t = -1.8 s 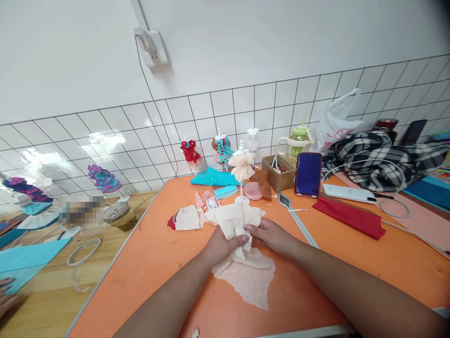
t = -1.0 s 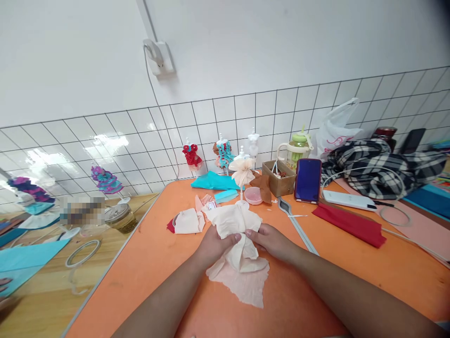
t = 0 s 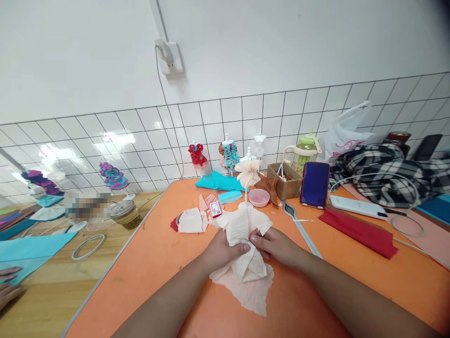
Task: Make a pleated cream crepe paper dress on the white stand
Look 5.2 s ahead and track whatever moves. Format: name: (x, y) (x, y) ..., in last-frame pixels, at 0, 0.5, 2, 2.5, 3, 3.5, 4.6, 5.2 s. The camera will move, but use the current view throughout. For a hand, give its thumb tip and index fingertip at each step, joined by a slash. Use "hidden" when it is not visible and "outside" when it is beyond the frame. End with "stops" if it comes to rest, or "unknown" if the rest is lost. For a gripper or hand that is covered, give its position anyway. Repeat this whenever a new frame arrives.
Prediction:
cream crepe paper sheet: (244, 234) (244, 237) (246, 248) (247, 251) (248, 253) (247, 254) (249, 249) (250, 254)
left hand: (251, 248)/(251, 234) (254, 252)/(255, 236) (242, 241)/(245, 230) (248, 245)/(244, 228) (251, 251)/(246, 231) (252, 251)/(247, 229) (249, 243)/(245, 232) (251, 247)/(245, 234)
right hand: (252, 237)/(261, 249) (252, 241)/(257, 251) (251, 238)/(256, 248) (251, 237)/(260, 247) (249, 244)/(255, 249) (251, 243)/(255, 249) (250, 238)/(260, 246) (249, 244)/(252, 247)

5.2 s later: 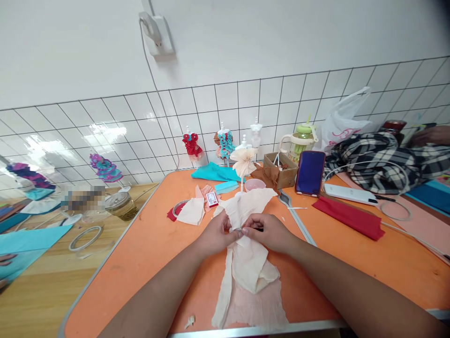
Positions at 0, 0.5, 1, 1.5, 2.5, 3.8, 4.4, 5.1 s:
cream crepe paper sheet: (245, 240) (245, 243) (245, 244) (244, 246) (191, 197) (189, 198) (198, 200) (198, 200)
pale pink crepe paper sheet: (258, 304) (258, 304) (258, 304) (258, 304) (243, 219) (257, 219) (253, 255) (250, 262)
small black thread snips: (254, 229) (253, 230) (251, 229) (248, 229) (256, 227) (197, 221) (241, 225) (240, 237)
right hand: (244, 231)/(246, 233) (242, 232)/(247, 235) (244, 232)/(246, 234) (243, 233)/(248, 237) (252, 234)/(247, 227) (205, 221)/(203, 219) (240, 232)/(232, 222) (240, 247)/(226, 224)

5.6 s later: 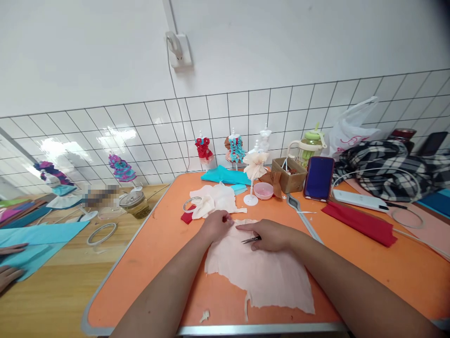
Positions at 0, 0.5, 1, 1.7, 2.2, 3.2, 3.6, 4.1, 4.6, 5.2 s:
pale pink crepe paper sheet: (257, 266) (241, 260) (238, 263) (240, 230) (248, 231) (249, 231) (241, 220) stops
small black thread snips: (252, 239) (254, 215) (274, 206) (263, 221) (268, 220) (285, 209) (265, 233) (270, 237) (268, 238) (261, 230)
narrow cream crepe paper strip: (245, 223) (240, 213) (254, 213) (255, 229) (256, 231) (272, 216) (274, 211) stops
left hand: (233, 219)/(229, 221) (221, 205)/(219, 204) (223, 207)/(221, 206) (248, 232)/(243, 223) (243, 249)/(247, 224) (243, 236)/(239, 228) (244, 240)/(234, 220) (245, 242)/(235, 219) (245, 244)/(235, 219) (239, 215)/(230, 215)
right hand: (254, 248)/(238, 226) (248, 211)/(240, 212) (266, 209)/(264, 209) (265, 226)/(260, 225) (270, 228)/(268, 226) (287, 216)/(286, 214) (257, 240)/(272, 249) (259, 230)/(268, 244) (259, 232)/(269, 245) (253, 223)/(261, 231)

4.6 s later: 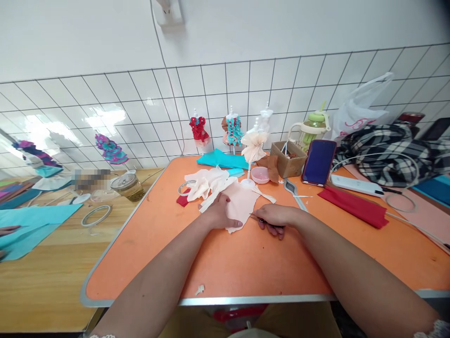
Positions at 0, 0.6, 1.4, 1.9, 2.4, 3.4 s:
pale pink crepe paper sheet: (237, 203) (236, 203) (233, 186) (225, 179) stops
small black thread snips: (263, 221) (256, 213) (256, 206) (250, 203) stops
left hand: (240, 226)/(231, 203) (235, 198)/(226, 198) (218, 179)/(240, 188) (236, 191)/(231, 182) (238, 193)/(233, 184) (241, 199)/(237, 195)
right hand: (255, 215)/(264, 228) (248, 206)/(256, 214) (249, 194)/(252, 208) (249, 192)/(247, 207) (247, 193)/(249, 206) (245, 193)/(249, 207)

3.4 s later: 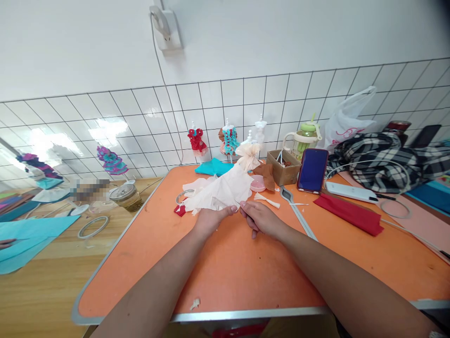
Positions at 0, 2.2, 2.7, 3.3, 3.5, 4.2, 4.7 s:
left hand: (236, 208)/(233, 204) (229, 198)/(229, 195) (235, 201)/(227, 192) (238, 204)/(231, 192) (238, 204)/(230, 190) (239, 207)/(230, 193) (231, 199)/(227, 189)

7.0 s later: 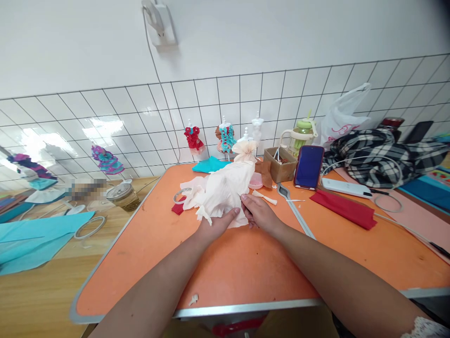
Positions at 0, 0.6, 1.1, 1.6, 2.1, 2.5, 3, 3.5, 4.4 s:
pale pink crepe paper sheet: (226, 190) (228, 198) (227, 194) (213, 191) (223, 194) (223, 193) (227, 197) (230, 201) (229, 192)
left hand: (239, 207)/(239, 202) (216, 194)/(218, 190) (228, 200)/(232, 201) (225, 198)/(229, 202) (231, 203)/(234, 208) (235, 205)/(240, 211) unknown

